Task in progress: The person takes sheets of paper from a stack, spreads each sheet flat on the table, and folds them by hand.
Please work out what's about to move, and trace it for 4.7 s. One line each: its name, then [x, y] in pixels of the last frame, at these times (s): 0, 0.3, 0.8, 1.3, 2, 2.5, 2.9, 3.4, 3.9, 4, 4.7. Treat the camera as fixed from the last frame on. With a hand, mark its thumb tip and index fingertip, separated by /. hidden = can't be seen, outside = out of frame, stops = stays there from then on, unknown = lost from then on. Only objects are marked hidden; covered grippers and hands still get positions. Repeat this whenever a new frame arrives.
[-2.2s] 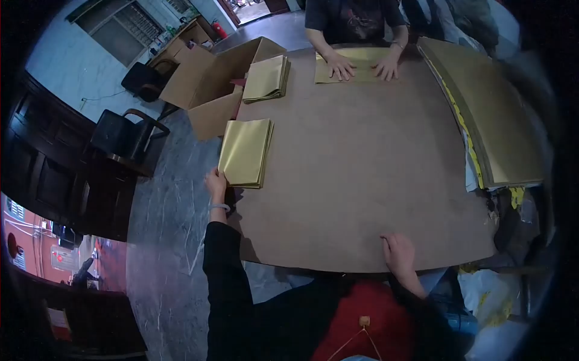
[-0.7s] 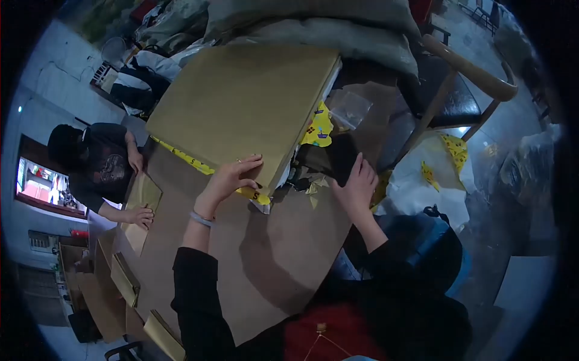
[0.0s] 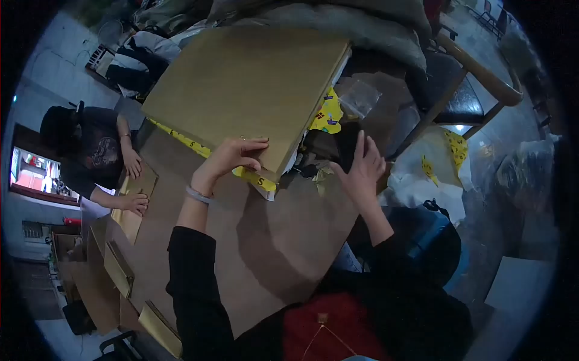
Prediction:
left hand: [258, 170]/[264, 143] [257, 169]/[265, 144] [256, 166]/[264, 143] [256, 149]/[259, 144] [248, 149]/[246, 121] [246, 149]/[245, 140] [249, 144]/[250, 145] [250, 142]/[253, 142] [253, 144]/[254, 142] [252, 144]/[253, 142] [261, 156]/[261, 152]
right hand: [336, 164]/[363, 133] [290, 185]/[301, 150] [286, 187]/[290, 154] [284, 173]/[281, 159] [277, 161]/[275, 156] [274, 158]/[276, 154] [265, 142]/[269, 137] [278, 162]/[272, 151] [277, 161]/[276, 156] [276, 160]/[276, 156] [264, 143]/[267, 136]

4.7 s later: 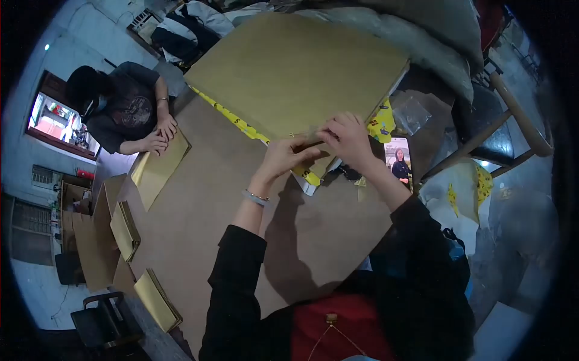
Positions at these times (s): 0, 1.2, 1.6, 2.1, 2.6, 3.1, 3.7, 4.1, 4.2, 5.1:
large gold paper sheet: [299, 76] [283, 67] [289, 77] [235, 237] [184, 351] [123, 325] [187, 270] [218, 275] [219, 276] [223, 278]
left hand: [314, 148]/[313, 145] [291, 106]/[291, 116] [274, 162]/[277, 150] [218, 327]/[216, 319] outside [153, 352]/[151, 341] [137, 302]/[141, 295] [176, 292]/[183, 288] [185, 300]/[176, 287] [214, 332]/[218, 323]
right hand: [322, 136]/[327, 131] [333, 156]/[331, 138] [334, 154]/[332, 134] [372, 223]/[360, 206] [328, 278]/[318, 241] outside/[50, 286] [264, 190]/[263, 195] [316, 244]/[314, 231] [317, 274]/[321, 238] [345, 249]/[335, 246]

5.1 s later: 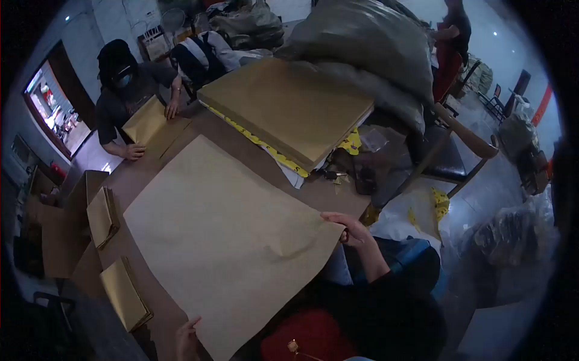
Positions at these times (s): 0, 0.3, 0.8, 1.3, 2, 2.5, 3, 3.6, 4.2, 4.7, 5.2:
large gold paper sheet: [226, 239] [222, 244] [219, 259] [197, 268] [212, 274] [218, 273] [222, 273] [243, 265] stops
left hand: [191, 328]/[196, 319] [207, 337]/[203, 324] [194, 332]/[191, 328] [181, 346]/[185, 342] [187, 353]/[191, 352] [188, 353]/[194, 358] [170, 317]/[182, 317] [203, 329]/[204, 337] stops
right hand: [332, 218]/[323, 217] [351, 228]/[327, 227] [343, 222]/[339, 219] [347, 230]/[313, 215] [317, 260]/[299, 252] [323, 244]/[322, 244] [289, 213]/[298, 213] [313, 219]/[321, 216] [309, 216]/[319, 216] stops

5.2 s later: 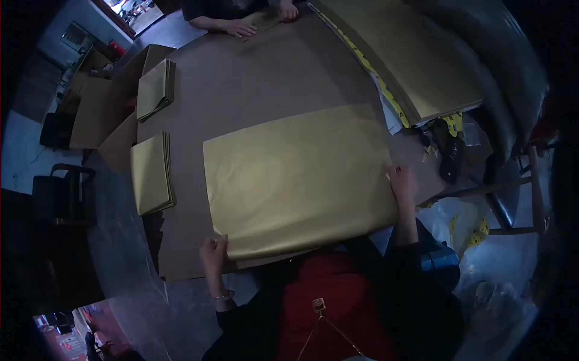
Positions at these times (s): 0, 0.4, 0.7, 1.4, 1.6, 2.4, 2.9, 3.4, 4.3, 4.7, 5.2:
left hand: [224, 236]/[217, 248] [225, 237]/[217, 248] [226, 236]/[219, 247] [241, 229]/[245, 216] [260, 227]/[251, 213] [281, 228]/[257, 199] [283, 229]/[256, 198] [280, 228]/[256, 197] [291, 235]/[261, 194] [293, 235]/[262, 196] [291, 229]/[261, 194]
right hand: [387, 166]/[395, 172] [388, 165]/[395, 170] [389, 165]/[395, 170] [388, 162]/[394, 172] [387, 166]/[398, 171] [278, 199]/[272, 179] [352, 165]/[362, 146] [310, 145]/[314, 127] [403, 207]/[400, 214] [399, 209]/[399, 209] [399, 191]/[403, 195]

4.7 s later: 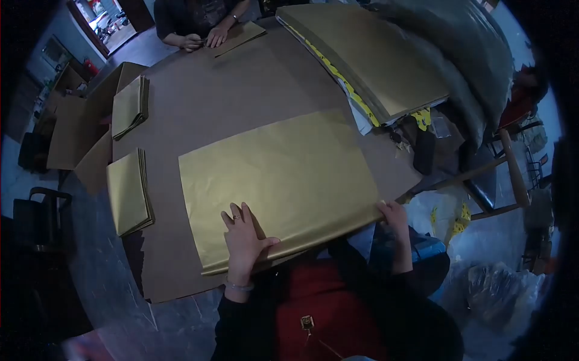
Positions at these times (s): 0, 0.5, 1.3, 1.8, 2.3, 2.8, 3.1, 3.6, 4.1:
large gold paper sheet: [277, 188] [274, 185] [281, 176] [274, 176] [273, 177] [273, 177] [268, 178] stops
left hand: [277, 242]/[241, 205] [274, 236]/[241, 203] [276, 225]/[242, 197] [274, 225]/[240, 198] unknown
right hand: [379, 205]/[378, 205] [377, 187]/[380, 191] [389, 171]/[387, 178] [379, 176]/[384, 182] [378, 177]/[384, 186] [378, 178]/[383, 182] [373, 176]/[378, 177] [373, 177]/[380, 168] [373, 177]/[379, 168]

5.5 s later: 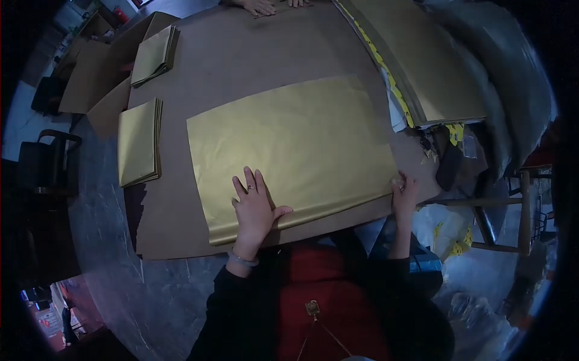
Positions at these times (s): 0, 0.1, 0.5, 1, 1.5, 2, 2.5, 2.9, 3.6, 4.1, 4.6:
large gold paper sheet: [291, 155] [291, 155] [291, 156] [292, 156] [304, 157] [301, 156] [289, 158] [279, 156] [269, 162] [272, 160] [285, 158]
left hand: [290, 210]/[255, 172] [289, 210]/[255, 172] [289, 209]/[255, 172] [289, 210]/[255, 172] [284, 209]/[255, 172] [288, 210]/[255, 172] [317, 216]/[313, 190] [345, 210]/[342, 182] [253, 234]/[232, 214] [227, 240]/[199, 224] [228, 242]/[210, 221]
right hand: [394, 183]/[402, 172] [394, 184]/[402, 172] [394, 183]/[402, 172] [357, 171]/[360, 159] [290, 199]/[289, 172] [411, 168]/[407, 150] [376, 173]/[376, 156] [376, 173]/[375, 156] [376, 171]/[375, 155] [376, 172]/[376, 156] [261, 234]/[252, 211]

